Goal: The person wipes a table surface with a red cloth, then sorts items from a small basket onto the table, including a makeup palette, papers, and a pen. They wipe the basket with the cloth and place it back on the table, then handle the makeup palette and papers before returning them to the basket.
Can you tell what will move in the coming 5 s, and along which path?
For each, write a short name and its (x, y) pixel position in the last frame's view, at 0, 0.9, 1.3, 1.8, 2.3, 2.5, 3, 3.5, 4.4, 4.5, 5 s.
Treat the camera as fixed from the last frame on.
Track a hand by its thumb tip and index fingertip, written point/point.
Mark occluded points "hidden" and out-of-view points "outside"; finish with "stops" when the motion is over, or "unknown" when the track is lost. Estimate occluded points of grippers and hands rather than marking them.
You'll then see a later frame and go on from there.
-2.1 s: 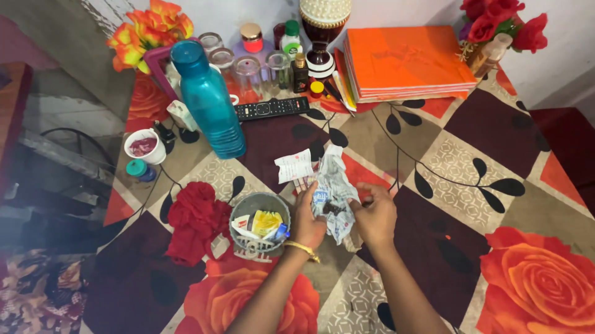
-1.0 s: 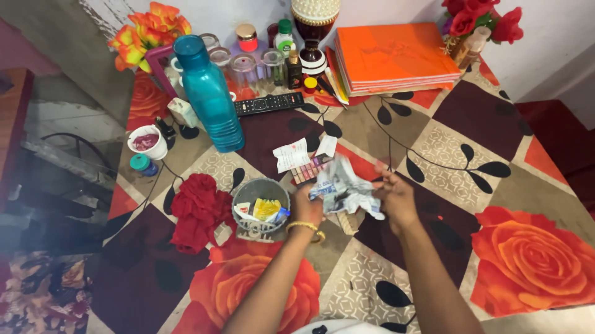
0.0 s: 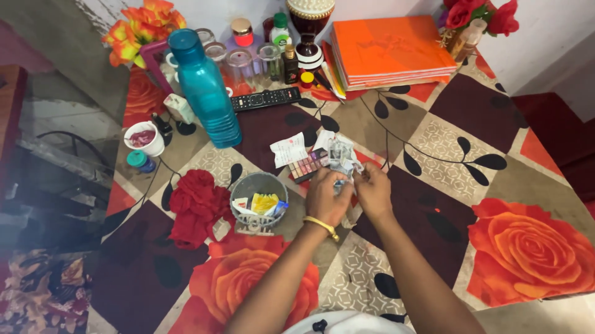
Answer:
crumpled newspaper: (341, 160) (338, 190) (346, 203) (346, 203) (346, 203) (346, 203) (346, 203) (352, 185) (352, 221) (350, 216) (338, 206)
left hand: (350, 185)/(344, 180) (316, 196)/(312, 176) (304, 246)/(310, 225) (283, 275)/(267, 262) (276, 254)/(278, 252) (276, 250)/(278, 252) (292, 243)/(299, 237) (342, 193)/(341, 189) (317, 229)/(307, 194) (326, 242)/(325, 211) (332, 218)/(331, 213)
right hand: (354, 173)/(356, 175) (370, 198)/(366, 187) (374, 211)/(372, 192) (330, 260)/(330, 250) (335, 278)/(339, 273) (319, 257)/(320, 249) (308, 217)/(301, 211) (353, 210)/(350, 182) (386, 260)/(377, 197) (370, 239)/(371, 191) (349, 224)/(342, 204)

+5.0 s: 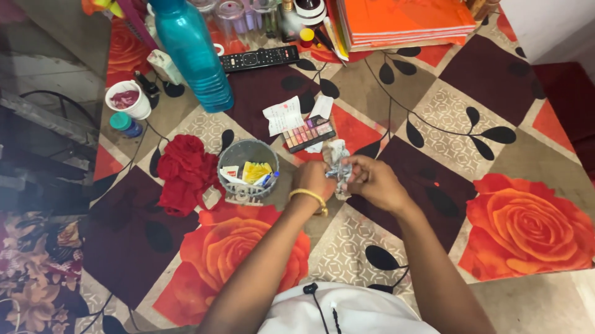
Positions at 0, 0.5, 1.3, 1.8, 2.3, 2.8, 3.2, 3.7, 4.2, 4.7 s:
crumpled newspaper: (337, 168) (344, 176) (350, 175) (350, 175) (359, 147) (362, 146) (366, 145) stops
small gray plastic basket: (248, 168) (248, 168) (248, 168) (248, 168) (248, 168) (254, 169) (271, 169) (238, 162) (257, 172) (262, 178)
clear ballpoint pen: (270, 179) (270, 179) (270, 179) (270, 179) (270, 179) (300, 141) (346, 118) (379, 95) stops
beige hair claw clip: (244, 195) (244, 195) (244, 195) (244, 195) (244, 195) (248, 190) (251, 185) (255, 180) (276, 194) hidden
left hand: (331, 180)/(331, 175) (342, 175)/(335, 174) (343, 169)/(342, 166) (340, 174)/(341, 168) (334, 177)/(339, 146) (262, 172)/(252, 157) (275, 143)/(277, 134) (252, 191)/(251, 170) (262, 205)/(251, 161) (254, 198)/(249, 157)
right hand: (347, 187)/(341, 166) (350, 182)/(356, 163) (358, 177)/(351, 164) (356, 177)/(351, 167) (347, 156)/(361, 122) (333, 119)/(326, 121) (378, 113)/(370, 110) (267, 200)/(252, 163) (281, 206)/(270, 186) (333, 144)/(363, 106)

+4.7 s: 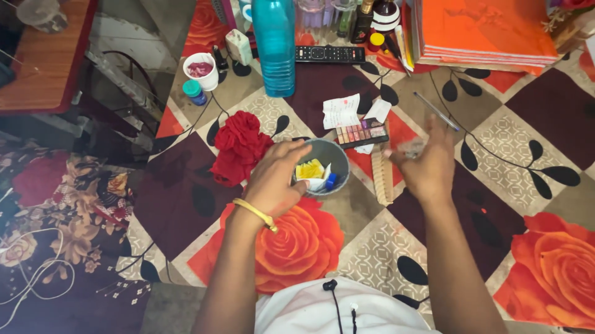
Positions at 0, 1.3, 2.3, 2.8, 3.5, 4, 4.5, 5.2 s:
small gray plastic basket: (321, 167) (331, 167) (331, 167) (331, 167) (331, 167) (331, 167) (331, 167) (307, 170)
white packet with red logo: (314, 183) (350, 129) (415, 141) (431, 174) (395, 196) (434, 22) (389, 10) (389, 10)
left hand: (303, 186)/(308, 146) (344, 129)/(350, 129) (434, 175)/(386, 91) (467, 178)/(446, 95) (430, 148)/(431, 122) (367, 130)/(369, 117) (316, 119)/(312, 107) (298, 151)/(303, 139)
right hand: (389, 151)/(429, 120) (355, 146)/(357, 119) (419, 134)/(380, 105) (430, 130)/(386, 98) (384, 154)/(368, 145) (500, 72)/(511, 69) (399, 97)/(403, 86) (321, 158)/(331, 155)

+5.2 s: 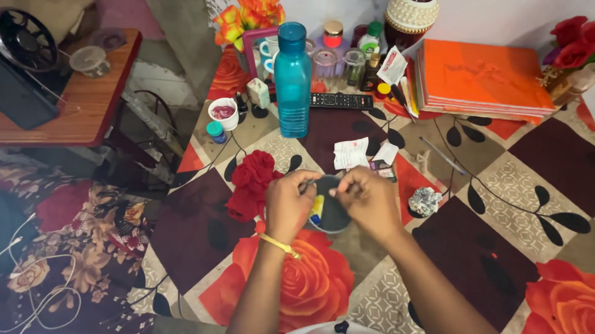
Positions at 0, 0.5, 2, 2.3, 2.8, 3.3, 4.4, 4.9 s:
small gray plastic basket: (328, 204) (343, 211) (319, 183) (350, 149) (354, 160) (351, 168) (356, 140) (342, 136)
red cloth: (252, 185) (252, 185) (252, 185) (258, 176) (281, 156) (350, 212) (343, 178) (324, 134)
left hand: (313, 186)/(317, 175) (338, 194)/(341, 185) (270, 177)/(271, 170) (274, 187)/(261, 164) (254, 167)/(245, 136) (364, 176)/(373, 166) (339, 118)/(355, 112) (349, 110)/(362, 105)
right hand: (333, 194)/(343, 191) (329, 219)/(330, 217) (312, 200)/(328, 153) (389, 142)/(358, 144) (388, 150)/(353, 151) (366, 140)/(352, 147) (378, 113)/(362, 115) (367, 103)/(349, 107)

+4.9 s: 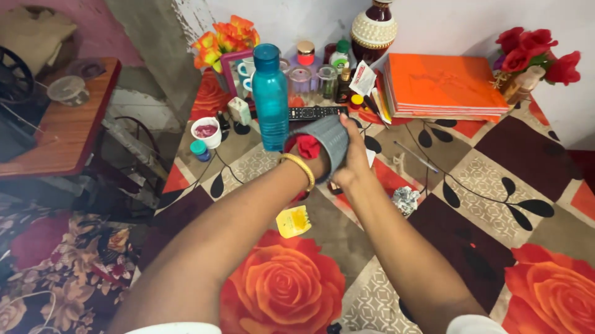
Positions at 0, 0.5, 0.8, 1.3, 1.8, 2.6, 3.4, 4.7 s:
small gray plastic basket: (319, 147) (325, 131) (317, 146) (322, 143) (334, 143) (354, 142) (352, 153) (327, 149)
red cloth: (306, 148) (338, 176) (299, 142) (340, 192) (340, 122) (320, 130) (320, 141) (306, 145)
left hand: (327, 124)/(338, 118) (334, 123)/(336, 110) (324, 117)/(330, 106) (314, 142)/(324, 130) (352, 131)/(348, 110) (332, 128)/(323, 118) (340, 153)/(331, 141) (355, 183)/(303, 138)
right hand: (341, 115)/(326, 121) (345, 101)/(331, 105) (338, 115)/(323, 121) (343, 111)/(329, 113) (359, 98)/(356, 96) (346, 104)/(362, 106) (343, 105)/(354, 111) (311, 170)/(348, 97)

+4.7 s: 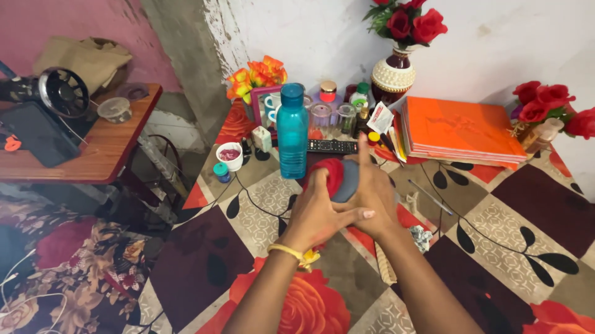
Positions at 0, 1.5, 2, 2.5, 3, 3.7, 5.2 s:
small gray plastic basket: (345, 181) (355, 179) (353, 193) (370, 185) (360, 192) (376, 192) (365, 189)
red cloth: (325, 175) (326, 185) (319, 203) (338, 195) (336, 161) (333, 221) (322, 164)
left hand: (370, 215)/(323, 168) (339, 198)/(348, 184) (302, 179)/(305, 171) (339, 190)/(343, 177) (336, 145)/(323, 130) (304, 197)/(321, 186) (350, 157)/(331, 132)
right hand: (328, 199)/(368, 134) (345, 194)/(363, 157) (337, 201)/(373, 157) (369, 172)/(389, 154) (373, 174)/(360, 167) (404, 174)/(378, 167) (382, 168)/(364, 170)

